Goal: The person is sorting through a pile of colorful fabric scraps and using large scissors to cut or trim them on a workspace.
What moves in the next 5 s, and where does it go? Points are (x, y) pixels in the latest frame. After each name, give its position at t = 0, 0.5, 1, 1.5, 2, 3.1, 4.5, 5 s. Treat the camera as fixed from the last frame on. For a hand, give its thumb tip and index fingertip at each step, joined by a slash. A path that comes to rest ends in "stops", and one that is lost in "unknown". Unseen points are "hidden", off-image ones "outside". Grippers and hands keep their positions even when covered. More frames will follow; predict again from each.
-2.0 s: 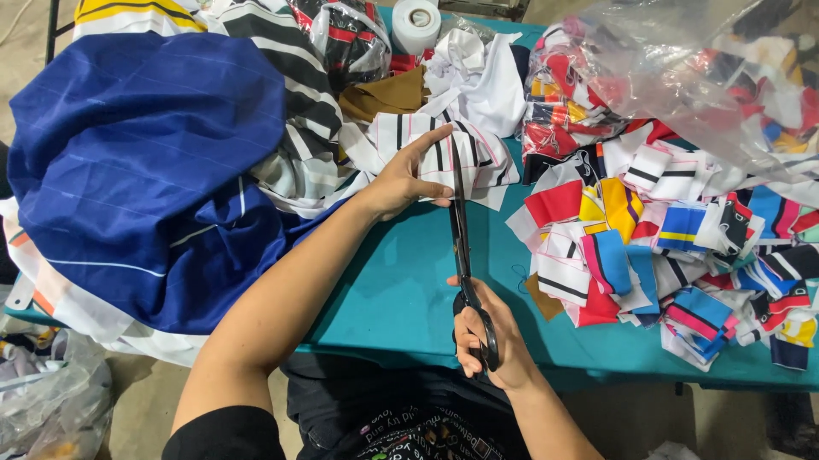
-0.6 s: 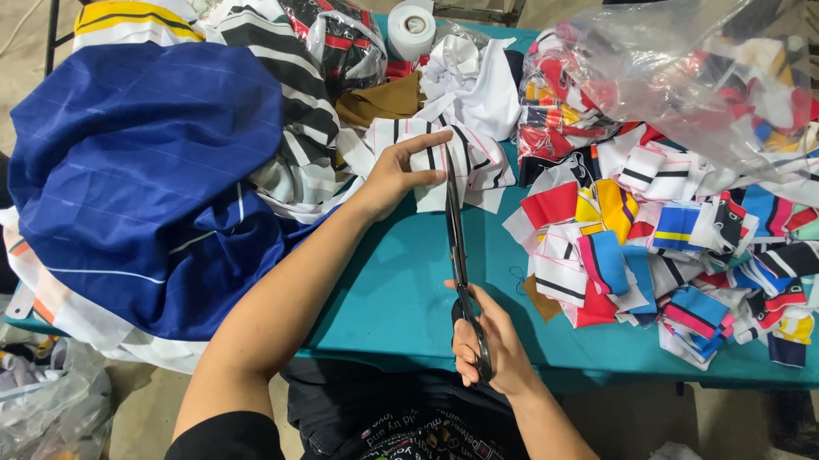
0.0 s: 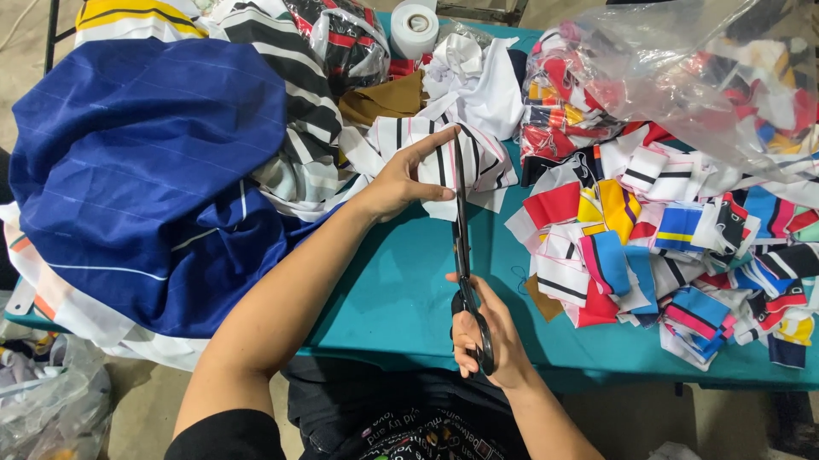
large black scissors: (465, 271) (462, 269) (462, 271) (461, 269) (476, 271) (472, 127) (491, 123) (492, 127)
white fabric strip with black and pink stripes: (457, 161) (454, 160) (457, 162) (456, 161) (457, 159) (436, 149) (447, 167) (450, 168)
left hand: (450, 196)/(457, 132) (450, 196)/(456, 129) (446, 176)/(452, 130) (447, 192)/(452, 127) (406, 124)/(426, 125) (429, 163)/(420, 119) (449, 168)/(468, 161) (443, 172)/(461, 166)
right hand: (480, 305)/(445, 281) (450, 313)/(441, 282) (454, 317)/(443, 281) (452, 313)/(441, 280) (482, 340)/(473, 290) (465, 192)/(493, 146) (479, 177)/(504, 146) (482, 182)/(502, 148)

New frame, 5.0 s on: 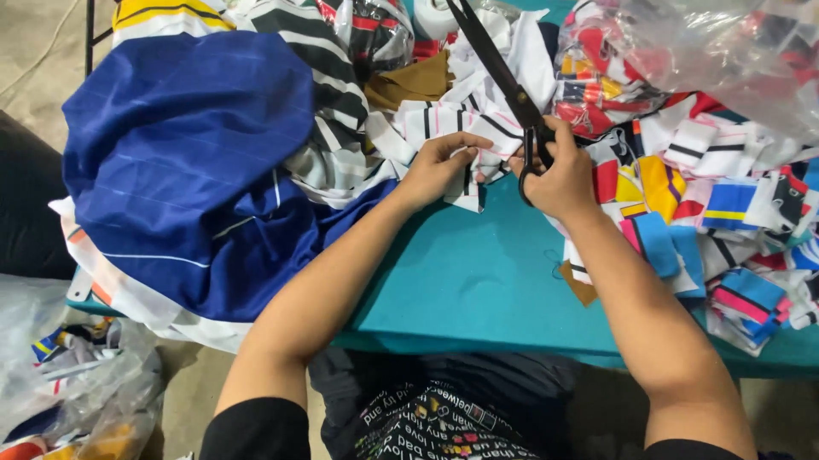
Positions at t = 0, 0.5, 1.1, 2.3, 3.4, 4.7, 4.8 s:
large black scissors: (522, 102) (512, 103) (513, 99) (507, 105) (542, 92) (535, 185) (535, 182)
left hand: (471, 152)/(490, 145) (470, 155)/(491, 151) (471, 150)/(490, 148) (488, 171)/(502, 149) (477, 166)/(489, 134) (474, 144)/(480, 109) (470, 139)/(477, 106)
right hand: (512, 161)/(533, 124) (508, 162)/(525, 124) (510, 164)/(528, 123) (524, 171)/(529, 127) (520, 146)/(531, 113) (601, 233)/(524, 207) (606, 240)/(525, 208)

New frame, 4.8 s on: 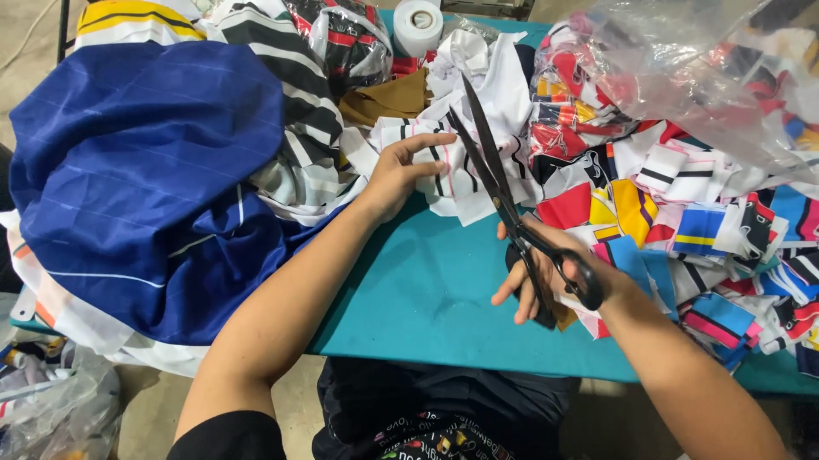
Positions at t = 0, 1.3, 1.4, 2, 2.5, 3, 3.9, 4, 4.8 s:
large black scissors: (507, 212) (523, 216) (520, 216) (462, 225) stops
white fabric strip with black and pink stripes: (454, 169) (443, 147) (444, 149) (456, 153) (461, 157) (461, 154) stops
left hand: (445, 165)/(453, 133) (427, 148)/(410, 101) (430, 153)/(416, 104) (440, 172)/(432, 108) (441, 172)/(433, 105) (444, 177)/(430, 102) stops
right hand: (575, 275)/(498, 237) (643, 240)/(530, 251) (640, 242)/(528, 254) (529, 279)/(450, 256) (484, 290)/(449, 260) (478, 290)/(451, 259) (481, 289)/(452, 257) (481, 289)/(453, 258) (469, 296)/(444, 254)

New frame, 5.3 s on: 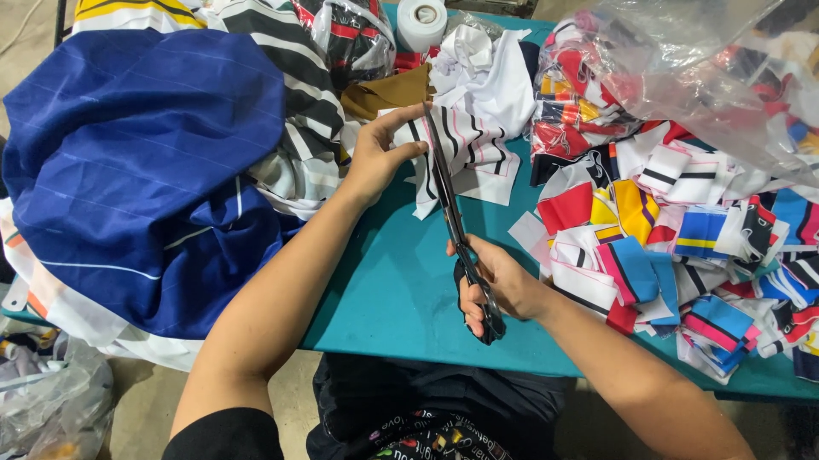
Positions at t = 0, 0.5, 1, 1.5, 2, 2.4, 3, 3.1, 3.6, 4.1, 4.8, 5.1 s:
left hand: (429, 145)/(427, 97) (436, 164)/(424, 93) (437, 168)/(426, 90) (436, 170)/(424, 90) (424, 137)/(418, 88) (427, 142)/(419, 88) (430, 166)/(419, 90) (429, 167)/(419, 91) (429, 152)/(418, 89) (430, 151)/(425, 91) (441, 170)/(426, 95) (443, 171)/(426, 94)
right hand: (466, 299)/(439, 253) (471, 298)/(442, 254) (461, 300)/(438, 250) (459, 299)/(439, 246) (457, 304)/(436, 248) (458, 306)/(436, 248) (465, 305)/(439, 253) (465, 303)/(439, 251) (458, 302)/(437, 246) (457, 290)/(444, 259) (468, 285)/(448, 257) (459, 282)/(445, 255)

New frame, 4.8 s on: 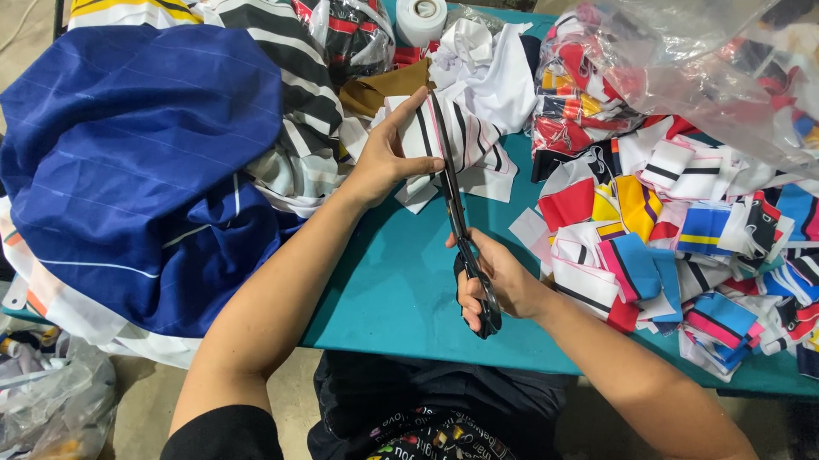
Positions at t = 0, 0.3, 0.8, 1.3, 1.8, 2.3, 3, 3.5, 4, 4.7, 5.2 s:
left hand: (440, 166)/(425, 90) (443, 167)/(425, 90) (439, 159)/(422, 87) (442, 162)/(425, 85) (439, 165)/(425, 87) (440, 169)/(429, 91) (427, 140)/(424, 89) (435, 164)/(425, 89) (433, 167)/(424, 90) (430, 149)/(422, 85) (436, 162)/(424, 89)
right hand: (468, 283)/(448, 254) (459, 279)/(445, 252) (467, 290)/(444, 246) (463, 286)/(444, 245) (460, 285)/(445, 248) (456, 281)/(448, 250) (452, 293)/(444, 256) (469, 286)/(449, 255) (459, 285)/(447, 256) (454, 282)/(447, 255) (453, 288)/(447, 256)

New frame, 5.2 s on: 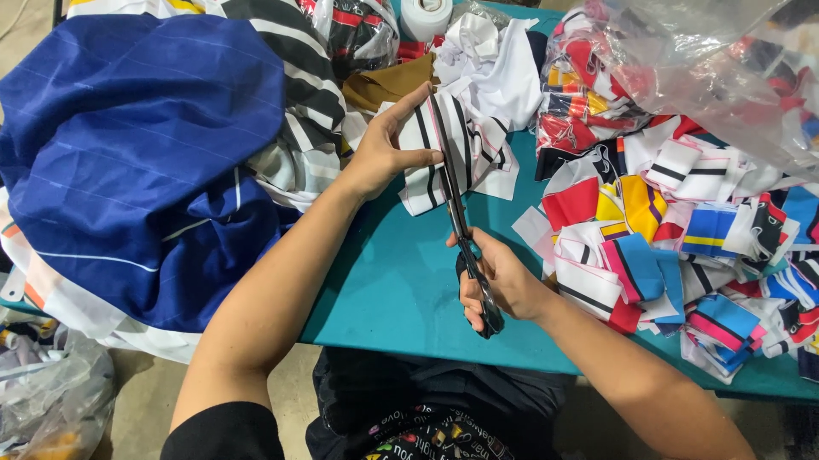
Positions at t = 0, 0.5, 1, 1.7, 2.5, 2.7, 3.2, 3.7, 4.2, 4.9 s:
left hand: (439, 159)/(428, 84) (425, 128)/(424, 85) (434, 155)/(424, 81) (429, 133)/(429, 84) (435, 157)/(426, 81) (435, 149)/(429, 82) (427, 142)/(427, 84) (436, 149)/(423, 77) (434, 152)/(425, 77) (426, 133)/(425, 79)

